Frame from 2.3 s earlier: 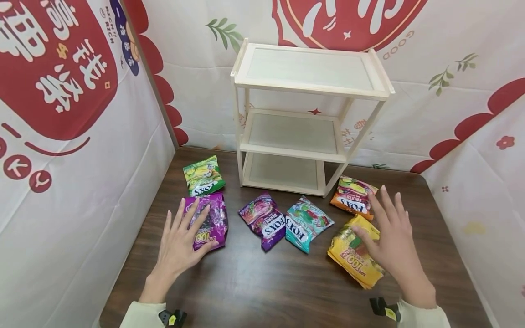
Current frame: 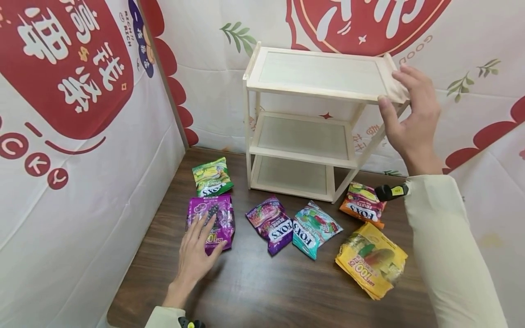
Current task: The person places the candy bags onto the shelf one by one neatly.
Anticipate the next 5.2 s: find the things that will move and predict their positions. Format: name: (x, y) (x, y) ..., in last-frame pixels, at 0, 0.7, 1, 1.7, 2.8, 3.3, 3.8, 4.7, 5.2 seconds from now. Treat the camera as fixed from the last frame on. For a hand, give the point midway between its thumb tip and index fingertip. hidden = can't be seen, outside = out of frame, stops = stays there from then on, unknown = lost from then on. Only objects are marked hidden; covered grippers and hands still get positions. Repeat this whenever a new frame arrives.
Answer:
left hand: (229, 229) (249, 229) (258, 231) (275, 235) (288, 231) (284, 233) (279, 237) (270, 225) (273, 225)
right hand: (396, 85) (392, 92) (394, 93) (396, 95) stops

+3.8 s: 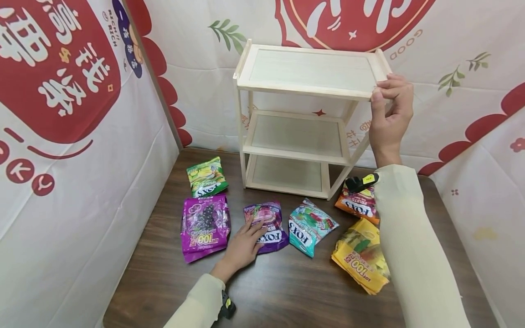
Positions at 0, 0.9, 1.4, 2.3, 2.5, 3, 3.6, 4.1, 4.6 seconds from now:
purple Fox's Berries candy bag: (265, 227) (265, 228) (266, 228) (266, 229) (267, 229) (267, 223) (269, 210) (268, 192) (269, 167)
left hand: (274, 235) (265, 224) (268, 224) (268, 223) (268, 222) (266, 215) (268, 204) (266, 188) (265, 164)

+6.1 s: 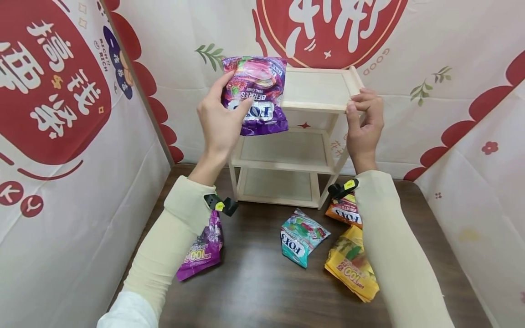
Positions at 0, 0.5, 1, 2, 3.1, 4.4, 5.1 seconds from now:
purple Fox's Berries candy bag: (255, 94) (257, 91) (260, 90) (258, 90) (263, 83) stops
left hand: (252, 83) (253, 73) (258, 73) (293, 103) (293, 98) (293, 97) (268, 109)

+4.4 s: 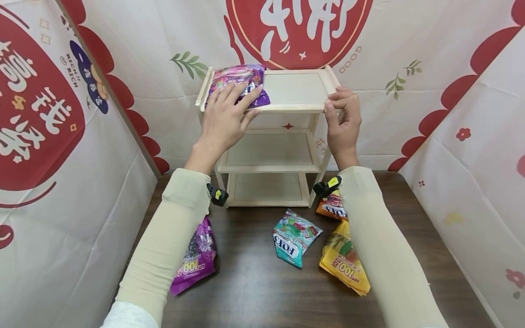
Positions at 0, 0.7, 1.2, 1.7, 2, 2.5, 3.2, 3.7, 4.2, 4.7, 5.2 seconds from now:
magenta Lot 100 gummy bag: (198, 255) (198, 255) (198, 255) (198, 255) (198, 255) (190, 254) (195, 254) (210, 256) stops
left hand: (270, 99) (244, 113) (202, 171) (169, 224) (172, 233) (178, 241) (186, 244) (202, 242) stops

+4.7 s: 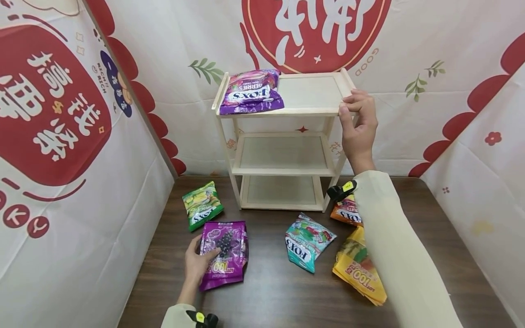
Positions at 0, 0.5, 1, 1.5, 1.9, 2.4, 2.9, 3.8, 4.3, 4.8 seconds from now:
magenta Lot 100 gummy bag: (223, 254) (223, 254) (224, 255) (229, 247) (236, 227) (244, 183) (265, 123) (304, 74) (311, 72) (309, 75)
left hand: (219, 241) (217, 241) (216, 242) (221, 234) (224, 215) (227, 168) (243, 107) (284, 50) (294, 50) (293, 55)

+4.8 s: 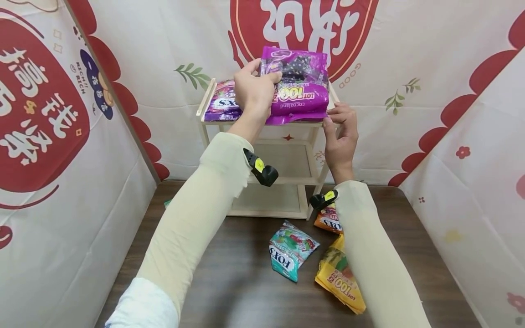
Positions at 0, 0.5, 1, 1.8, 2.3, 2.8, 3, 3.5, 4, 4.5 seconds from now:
left hand: (280, 65) (281, 66) (287, 67) (315, 104) (319, 101) (315, 105) (301, 101) (211, 136) (188, 197) (205, 218)

